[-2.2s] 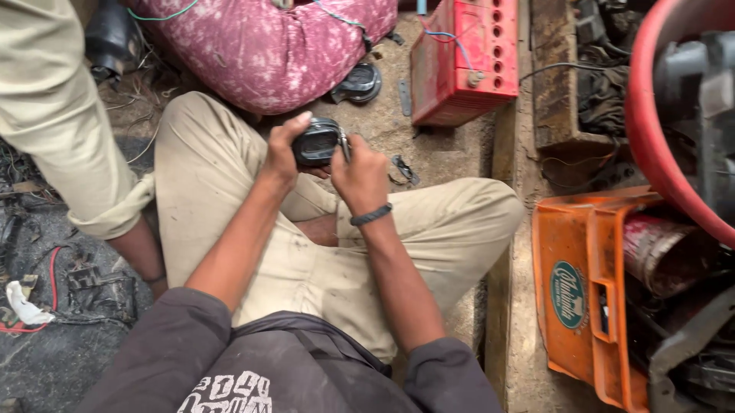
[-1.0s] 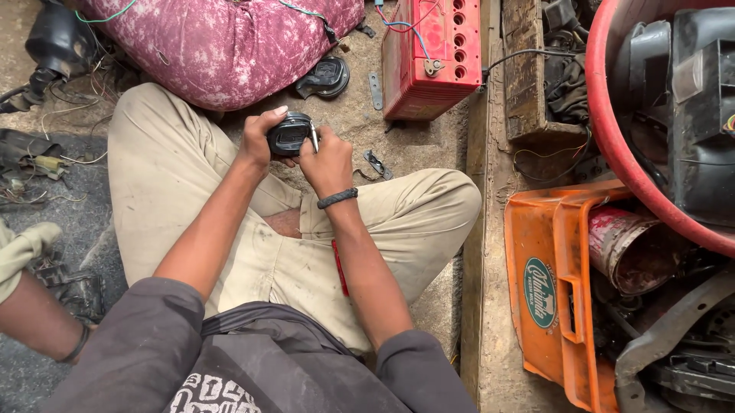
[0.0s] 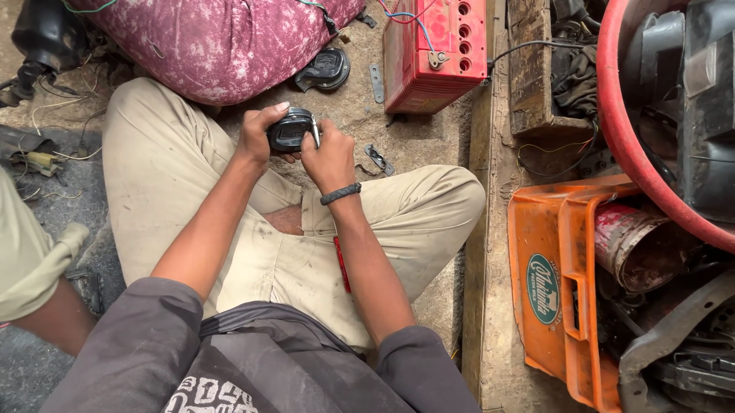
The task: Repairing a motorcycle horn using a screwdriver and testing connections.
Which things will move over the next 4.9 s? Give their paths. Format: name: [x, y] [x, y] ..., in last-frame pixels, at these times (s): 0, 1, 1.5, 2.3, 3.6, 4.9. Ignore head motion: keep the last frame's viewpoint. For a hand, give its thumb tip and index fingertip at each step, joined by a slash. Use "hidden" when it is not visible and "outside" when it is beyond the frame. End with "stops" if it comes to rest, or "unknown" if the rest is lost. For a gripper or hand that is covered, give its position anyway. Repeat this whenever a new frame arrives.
black and brass motorcycle horn: [291, 131] [289, 129] [288, 130] [296, 131] [258, 101] [268, 113]
red-handled screwdriver: [317, 138] [315, 138] [315, 138] [321, 124] [325, 201] [341, 208]
left hand: [279, 104]/[300, 123] [280, 104]/[298, 123] [277, 104]/[299, 121] [286, 105]/[302, 125] [212, 80]/[269, 82] [226, 115]/[283, 90]
right hand: [308, 133]/[317, 126] [307, 132]/[316, 130] [309, 134]/[316, 129] [316, 135]/[325, 133] [338, 256]/[343, 230] [370, 250]/[346, 227]

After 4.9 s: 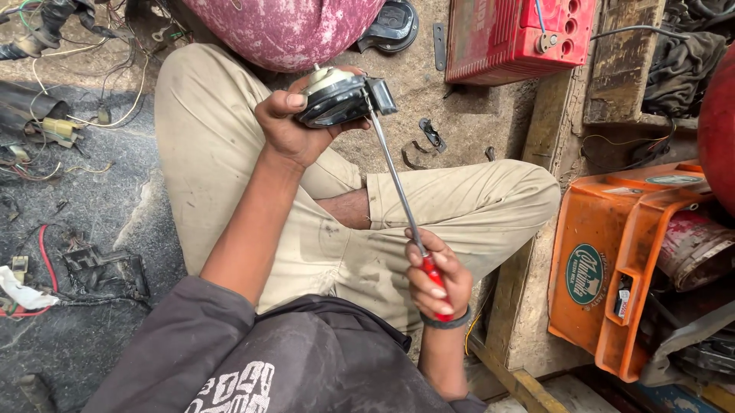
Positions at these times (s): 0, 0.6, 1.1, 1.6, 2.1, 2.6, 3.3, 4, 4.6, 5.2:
black and brass motorcycle horn: [340, 99] [349, 109] [354, 112] [359, 121] [364, 116] [370, 128] [363, 132] [366, 136] stops
red-handled screwdriver: [407, 209] [403, 202] [394, 193] [393, 210] [383, 213] [371, 226] [402, 148] [393, 146] [393, 146] [397, 196]
left hand: [295, 102]/[356, 71] [322, 118]/[368, 94] [323, 122]/[367, 93] [323, 123]/[369, 99] [334, 134]/[379, 102] [341, 148]/[379, 113] [345, 104]/[372, 119] [378, 126]/[369, 135] [397, 149]/[363, 119] [396, 151]/[362, 115]
right hand: [436, 256]/[412, 230] [404, 230]/[411, 214] [391, 204]/[396, 206] [394, 192]/[383, 195] [373, 192]/[387, 181] [372, 195]/[365, 200] [388, 141]/[399, 124] [385, 148]/[391, 142] [383, 150]/[388, 143] [387, 142]/[383, 137]

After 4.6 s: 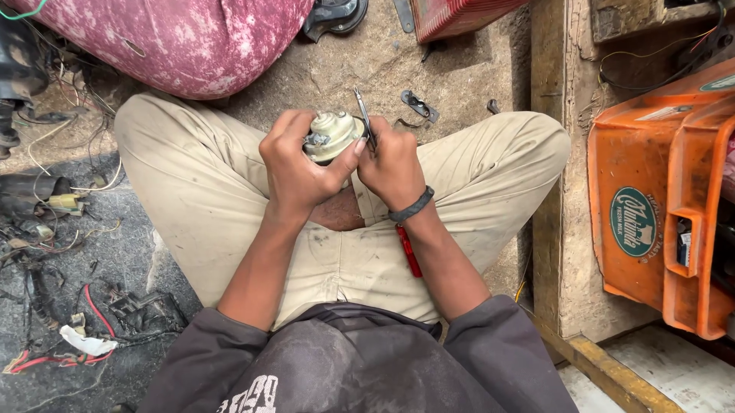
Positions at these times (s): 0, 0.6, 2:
red-handled screwdriver: [369, 132] [386, 183] [376, 178]
left hand: [359, 142]/[320, 116] [358, 145]/[318, 113] [336, 113]/[328, 131]

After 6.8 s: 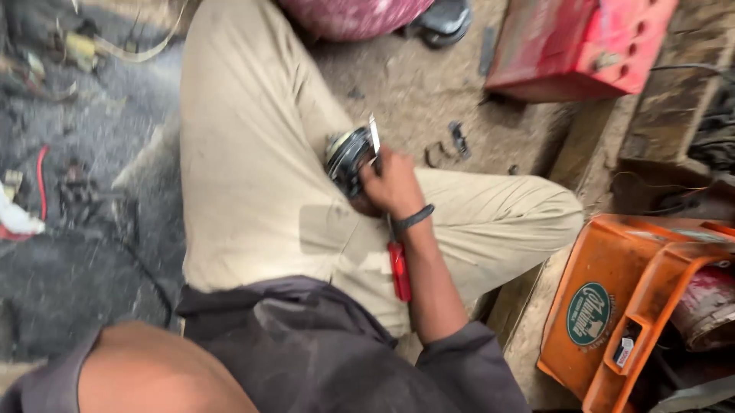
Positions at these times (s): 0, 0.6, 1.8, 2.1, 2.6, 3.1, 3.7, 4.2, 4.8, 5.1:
black and brass motorcycle horn: [348, 159] [364, 156] [410, 131] [408, 129] [396, 145] [401, 136] [403, 144] [396, 150] [389, 145] [390, 148]
red-handled screwdriver: [387, 209] [393, 215] [420, 198] [420, 198] [421, 206] [429, 206] [431, 203] [428, 204] [421, 208] [420, 208]
left hand: [506, 376]/[557, 357] [375, 166]/[355, 126] [422, 135]/[418, 109] [421, 134]/[419, 107] [409, 144]/[422, 111] [417, 135]/[427, 89] [422, 138]/[419, 82] [423, 125]/[408, 88] [412, 107]/[410, 103] [413, 112]/[407, 108]
right hand: [366, 165]/[373, 156] [370, 166]/[377, 164] [420, 142]/[427, 147] [418, 142]/[423, 143] [412, 148]/[417, 151] [408, 150]/[406, 153] [407, 159]/[408, 162] [405, 166]/[410, 172] [395, 162]/[392, 164] [397, 171]/[397, 171]

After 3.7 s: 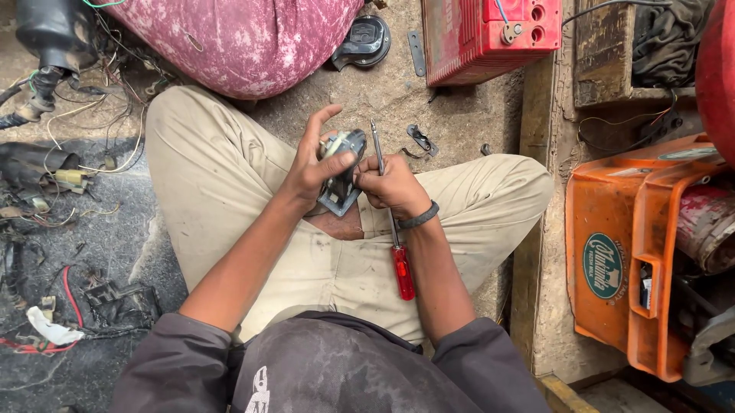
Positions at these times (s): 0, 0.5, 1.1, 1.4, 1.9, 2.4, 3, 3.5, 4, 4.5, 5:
black and brass motorcycle horn: [342, 166] [340, 173] [329, 171] [333, 174] [341, 164] [338, 174] [340, 169] [340, 163] [355, 222] [358, 167] [355, 156]
left hand: [348, 160]/[339, 106] [349, 146]/[334, 113] [331, 134]/[333, 129] [337, 137]/[335, 132] [347, 174]/[334, 126] [344, 168]/[332, 124] [350, 175]/[332, 126] [353, 176]/[334, 124] [369, 194]/[350, 147] [376, 183]/[366, 124] [376, 157]/[362, 112]
right hand: [355, 177]/[358, 180] [356, 184]/[362, 188] [344, 184]/[342, 186] [350, 191]/[350, 191] [357, 178]/[358, 181] [352, 183]/[357, 189] [352, 179]/[349, 182] [353, 180]/[359, 186] [372, 232]/[371, 233] [359, 174]/[363, 177] [361, 166]/[359, 169]

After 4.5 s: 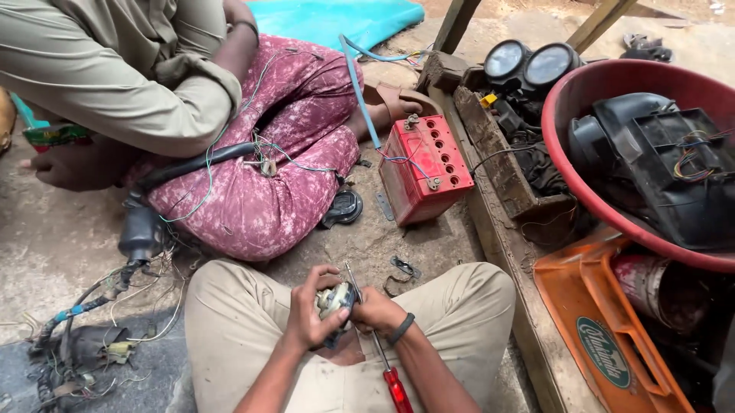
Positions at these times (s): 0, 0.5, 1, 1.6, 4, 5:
black and brass motorcycle horn: [336, 303] [333, 295] [334, 293] [331, 305] [327, 340] hidden
red-handled screwdriver: [377, 341] [379, 343] [376, 344] [377, 348] [380, 396] [375, 409]
left hand: [347, 311]/[333, 268] [345, 290]/[329, 260] [348, 293]/[332, 269] [336, 287]/[328, 271] [296, 347]/[315, 332] unknown
right hand: [343, 310]/[346, 311] [342, 303]/[342, 305] [339, 300]/[342, 303] [343, 312]/[349, 312] outside/[388, 399] outside

